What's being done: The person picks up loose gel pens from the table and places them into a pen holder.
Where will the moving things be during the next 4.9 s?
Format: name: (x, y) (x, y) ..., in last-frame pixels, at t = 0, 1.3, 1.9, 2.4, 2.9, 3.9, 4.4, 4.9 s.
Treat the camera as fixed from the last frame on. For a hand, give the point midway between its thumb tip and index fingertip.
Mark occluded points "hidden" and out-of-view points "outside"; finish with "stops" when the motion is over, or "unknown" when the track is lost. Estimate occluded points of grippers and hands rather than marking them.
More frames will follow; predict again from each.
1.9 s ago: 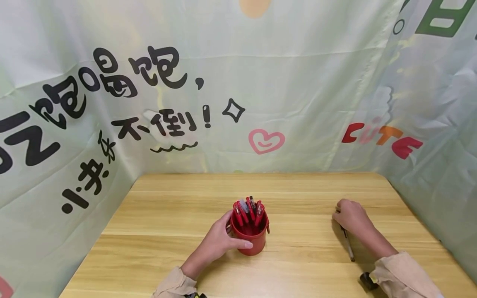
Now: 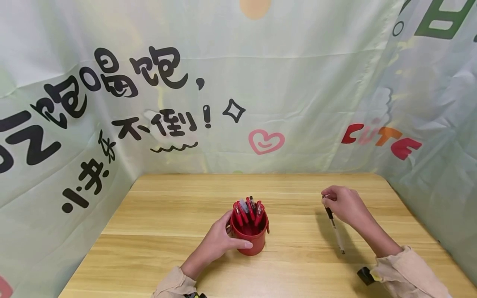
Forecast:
black gel pen with clear barrel: (333, 223) (306, 205) (293, 194) (276, 198) (264, 212) (262, 219) stops
right hand: (326, 199) (312, 178) (307, 173) (292, 182) (276, 197) (270, 208) (272, 209) (278, 213)

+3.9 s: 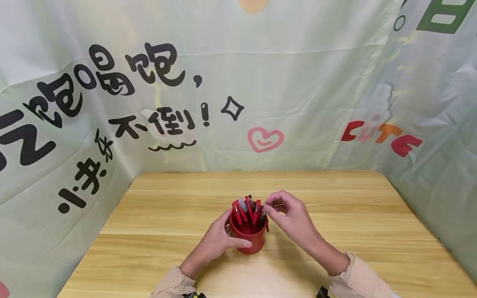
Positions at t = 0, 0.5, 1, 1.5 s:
right hand: (269, 207) (271, 208) (277, 212) (290, 217)

